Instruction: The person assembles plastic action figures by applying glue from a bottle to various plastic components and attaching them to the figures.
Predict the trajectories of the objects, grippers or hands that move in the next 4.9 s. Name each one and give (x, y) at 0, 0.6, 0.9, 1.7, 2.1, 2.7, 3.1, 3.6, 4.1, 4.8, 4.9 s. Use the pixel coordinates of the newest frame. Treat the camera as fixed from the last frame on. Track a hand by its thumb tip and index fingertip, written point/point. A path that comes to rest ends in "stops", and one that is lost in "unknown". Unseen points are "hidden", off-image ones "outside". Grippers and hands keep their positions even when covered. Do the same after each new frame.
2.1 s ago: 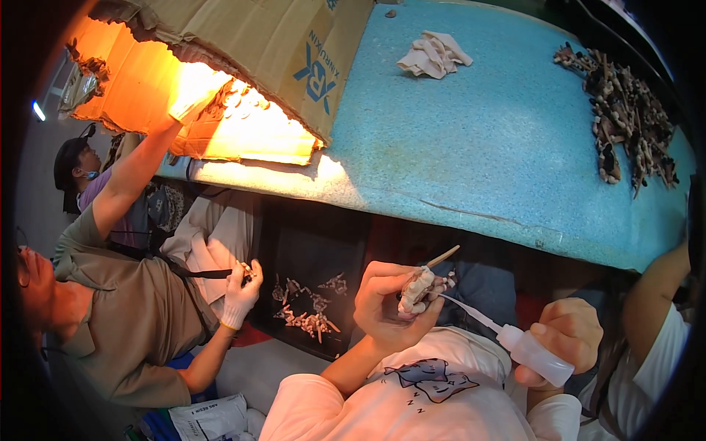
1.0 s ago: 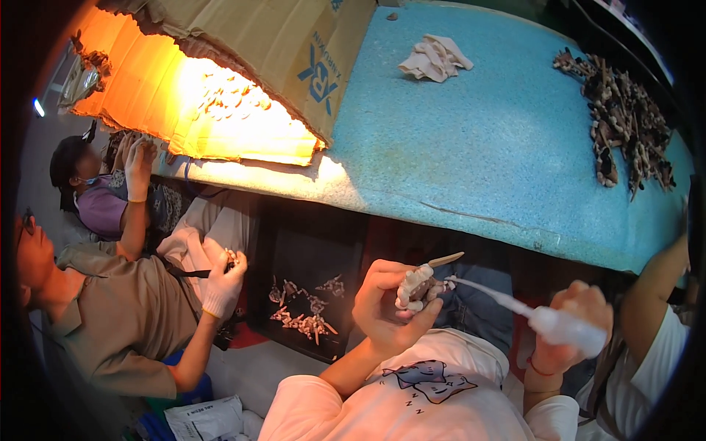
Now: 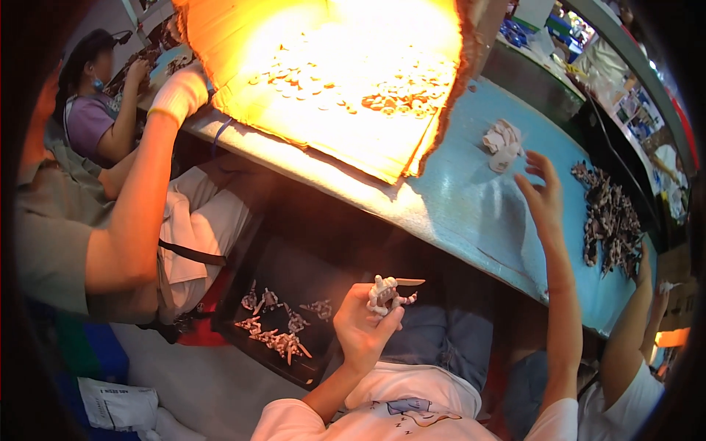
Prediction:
plastic action figure with sword: (385, 295) (354, 310) (326, 313) (364, 317) (411, 311) (456, 289) (474, 288) (488, 288) (488, 294) (493, 294) (495, 295)
small gray plastic armor piece: hidden hidden hidden (501, 200) (515, 222) (538, 246) (544, 269) (532, 295) (518, 298) (510, 300) (509, 301)
left hand: (398, 311)/(383, 296) (367, 324)/(350, 309) (340, 323)/(323, 307) (379, 330)/(363, 311) (419, 326)/(412, 307) (460, 304)/(457, 278) (474, 301)/(471, 279) (482, 292)/(490, 274) (484, 297)/(488, 281) stops
right hand: (519, 176)/(528, 157) (365, 76)/(364, 73) (324, 67)/(328, 68) (515, 210)/(505, 202) (531, 229)/(530, 221) (544, 242)/(536, 234) (547, 271)/(539, 261) (539, 295)/(531, 281) (526, 299)/(518, 286) (518, 302)/(520, 278) (515, 302)/(518, 278)

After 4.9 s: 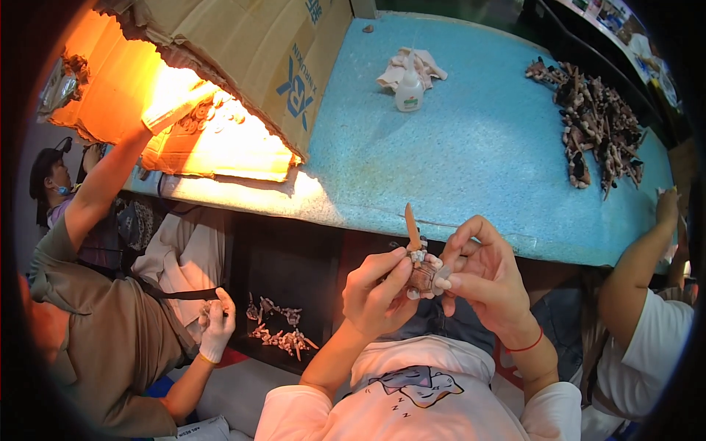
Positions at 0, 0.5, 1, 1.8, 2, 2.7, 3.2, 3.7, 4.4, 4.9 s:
plastic action figure with sword: (422, 275) (423, 266) (429, 270) (435, 276) (437, 281) (460, 297) (454, 297) (467, 295) (485, 297) (474, 293)
left hand: (425, 277)/(406, 261) (425, 274)/(407, 247) (428, 297)/(411, 247) (436, 294)/(424, 253) (438, 303)/(430, 259) (452, 316)/(463, 275) (450, 316)/(462, 275) (457, 315)/(473, 276) (473, 316)/(494, 279) (466, 312)/(483, 274)
right hand: (447, 282)/(453, 245) (440, 279)/(457, 247) (444, 286)/(469, 255) (448, 295)/(467, 262) (469, 301)/(488, 258) (479, 311)/(464, 265) (472, 309)/(456, 264) (486, 308)/(474, 260) (496, 315)/(487, 276) (487, 309)/(474, 264)

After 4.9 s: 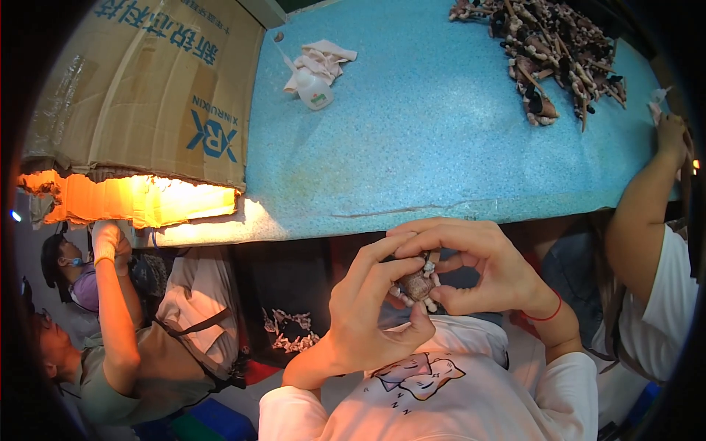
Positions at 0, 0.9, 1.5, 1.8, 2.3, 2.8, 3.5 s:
plastic action figure with sword: (415, 282) (402, 277) (414, 270) (416, 283) (423, 292) (422, 302) (405, 289)
left hand: (418, 301)/(418, 260) (404, 294)/(397, 253) (363, 268)/(415, 247) (343, 262)/(413, 249) (378, 288)/(422, 263) (381, 310)/(425, 279) (428, 321)/(411, 260)
right hand: (435, 297)/(404, 253) (424, 294)/(409, 238) (433, 292)/(430, 232) (431, 308)/(437, 258) (431, 315)/(438, 271) (435, 324)/(442, 280) (439, 315)/(437, 225)

